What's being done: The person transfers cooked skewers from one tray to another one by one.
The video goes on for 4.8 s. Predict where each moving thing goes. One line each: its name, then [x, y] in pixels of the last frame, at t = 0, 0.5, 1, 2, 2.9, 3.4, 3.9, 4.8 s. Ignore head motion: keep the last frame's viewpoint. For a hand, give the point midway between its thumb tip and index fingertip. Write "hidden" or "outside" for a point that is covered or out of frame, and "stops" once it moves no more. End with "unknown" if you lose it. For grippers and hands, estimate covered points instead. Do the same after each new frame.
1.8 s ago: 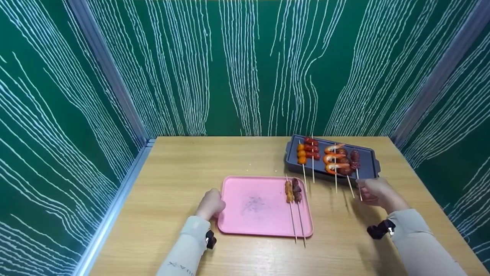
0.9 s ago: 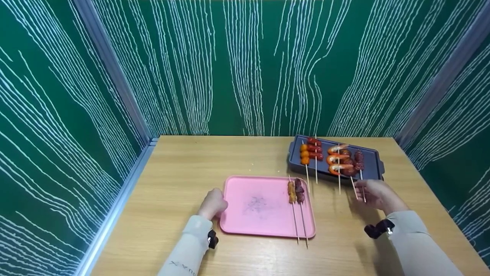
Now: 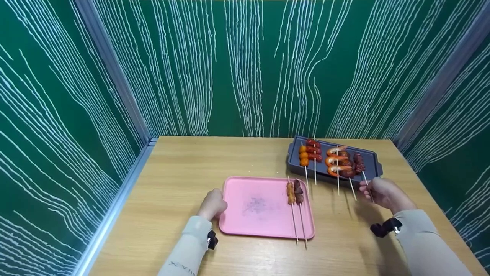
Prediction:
red meat skewer: [360, 166] [361, 159] [357, 151] [345, 141] [327, 144] [314, 153] [300, 163] [288, 182]
right hand: [371, 186] [372, 180] [368, 173] [356, 166] [336, 172] [325, 182] [315, 193] [302, 210]

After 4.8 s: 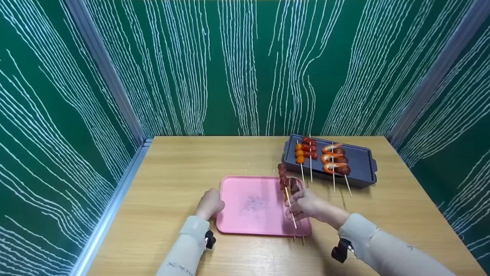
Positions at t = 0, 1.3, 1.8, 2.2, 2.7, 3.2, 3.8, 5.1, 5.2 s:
red meat skewer: [284, 180] [280, 192] stops
right hand: [298, 207] [294, 217] [292, 219] [293, 218] [295, 214] [301, 197] [310, 178] [340, 170] [342, 170]

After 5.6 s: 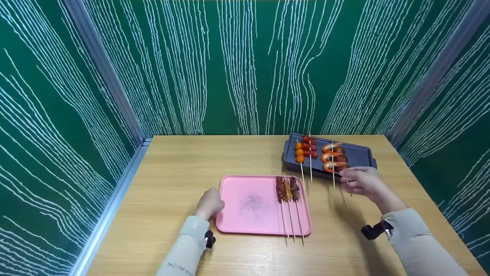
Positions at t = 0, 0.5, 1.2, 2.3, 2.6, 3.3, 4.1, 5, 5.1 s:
brown mushroom skewer: [342, 160] [342, 160] [342, 160] [342, 160] [342, 160] [347, 159] [350, 150] [335, 143] [333, 143]
right hand: [350, 171] [357, 175] [358, 179] [351, 179] [352, 179] [360, 178] [361, 169] [349, 165] [347, 165]

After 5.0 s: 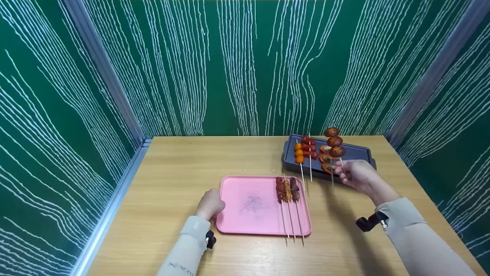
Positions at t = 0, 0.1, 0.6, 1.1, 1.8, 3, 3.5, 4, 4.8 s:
brown mushroom skewer: [335, 143] [332, 143] [325, 145] [317, 147] [303, 154] [283, 173] [276, 181] [272, 189] [271, 192]
right hand: [348, 165] [346, 165] [337, 166] [328, 170] [317, 179] [298, 200] [290, 206] [285, 212] [281, 213]

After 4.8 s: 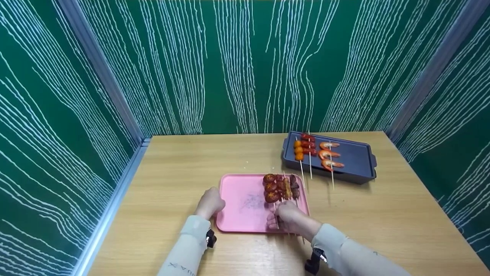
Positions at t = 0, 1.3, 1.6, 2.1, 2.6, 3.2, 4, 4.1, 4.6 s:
right hand: [281, 210] [283, 215] [282, 215] [284, 207] [292, 186] [306, 170] [335, 163] [338, 164] [342, 172]

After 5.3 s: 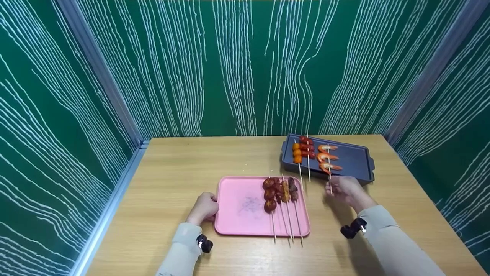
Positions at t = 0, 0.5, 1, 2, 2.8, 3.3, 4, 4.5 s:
shrimp skewer: [328, 159] [328, 158] [330, 158] [334, 147] [317, 141] [306, 142] [290, 154] [281, 162]
right hand: [337, 179] [337, 179] [341, 177] [343, 169] [329, 166] [319, 168] [302, 181] [294, 191]

